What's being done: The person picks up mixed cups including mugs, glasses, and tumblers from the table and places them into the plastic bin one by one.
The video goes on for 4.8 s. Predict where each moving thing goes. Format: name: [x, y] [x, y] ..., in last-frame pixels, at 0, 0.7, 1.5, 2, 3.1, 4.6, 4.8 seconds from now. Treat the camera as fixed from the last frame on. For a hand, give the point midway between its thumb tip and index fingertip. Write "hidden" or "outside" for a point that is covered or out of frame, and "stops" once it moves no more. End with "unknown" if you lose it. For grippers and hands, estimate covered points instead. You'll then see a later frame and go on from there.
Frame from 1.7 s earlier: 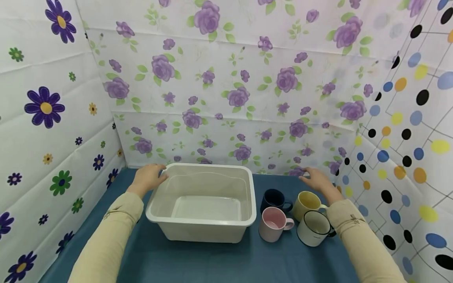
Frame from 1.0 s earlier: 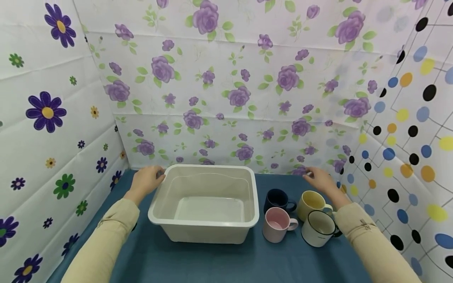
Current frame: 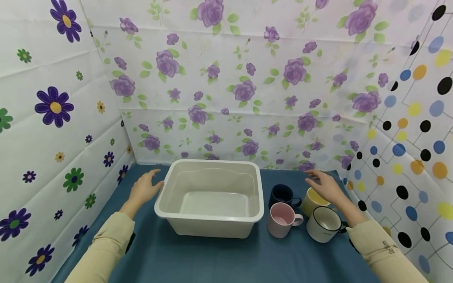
left hand: [161, 175] [162, 181] [160, 175] [161, 175] [166, 184] stops
right hand: [300, 175] [294, 186] [281, 195] [275, 202] [271, 211] stops

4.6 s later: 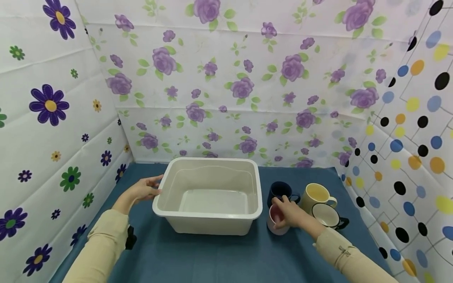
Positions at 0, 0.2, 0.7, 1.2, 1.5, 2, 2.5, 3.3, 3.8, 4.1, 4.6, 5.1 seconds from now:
pink mug: [280, 219] [279, 218] [281, 219] [279, 218] [278, 219] [280, 223] [281, 220] [283, 215] [285, 209] [284, 203] [273, 193] [259, 192]
right hand: [269, 213] [270, 212] [270, 212] [269, 212] [269, 212] [272, 216] [271, 213] [271, 207] [272, 201] [270, 194] [260, 184] [247, 185]

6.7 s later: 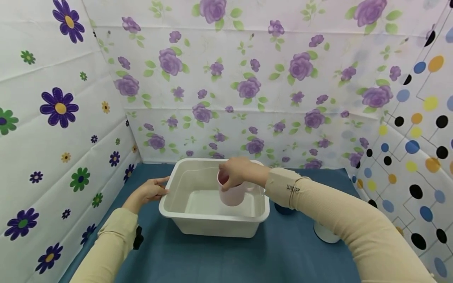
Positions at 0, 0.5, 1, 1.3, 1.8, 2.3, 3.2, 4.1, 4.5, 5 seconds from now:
pink mug: [231, 187] [222, 184] [208, 185] [204, 184] [201, 188] [200, 190] stops
right hand: [219, 179] [210, 176] [198, 179] [196, 179] [192, 182] [191, 185] [192, 189] [194, 187] [196, 186] [198, 185]

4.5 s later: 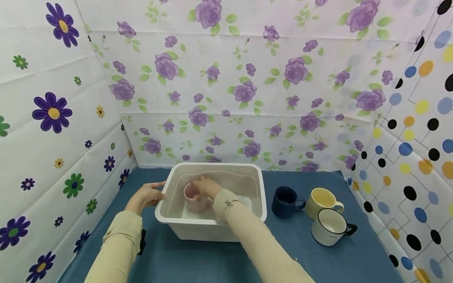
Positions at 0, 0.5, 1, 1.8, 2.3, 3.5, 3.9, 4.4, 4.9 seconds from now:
right hand: [193, 190] [195, 189] [201, 191] [203, 194] [212, 197] [231, 190] [242, 189] [254, 191] [270, 196]

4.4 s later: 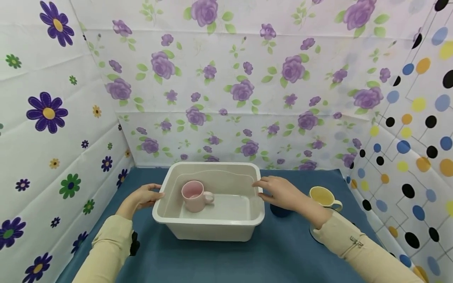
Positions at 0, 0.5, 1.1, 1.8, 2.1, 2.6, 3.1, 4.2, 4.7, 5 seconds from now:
right hand: [252, 191] [268, 196] [291, 200] [305, 209] [309, 212] [315, 214] [315, 214] [312, 217] [310, 220] [311, 221]

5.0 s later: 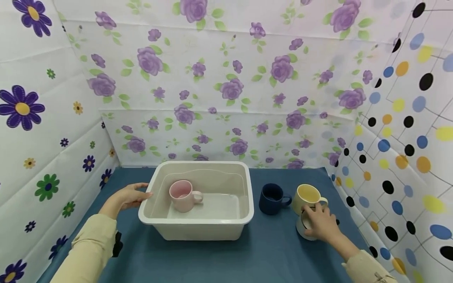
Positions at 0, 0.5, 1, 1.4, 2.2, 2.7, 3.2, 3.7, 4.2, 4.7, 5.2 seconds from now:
white mug with black rim: [311, 223] [312, 219] [309, 219] [304, 215] [300, 206] [295, 196] [285, 190] [278, 180] [268, 174] [259, 168] [246, 167]
right hand: [298, 218] [299, 211] [299, 207] [294, 204] [290, 193] [282, 185] [273, 178] [265, 169] [256, 163] [246, 156] [233, 156]

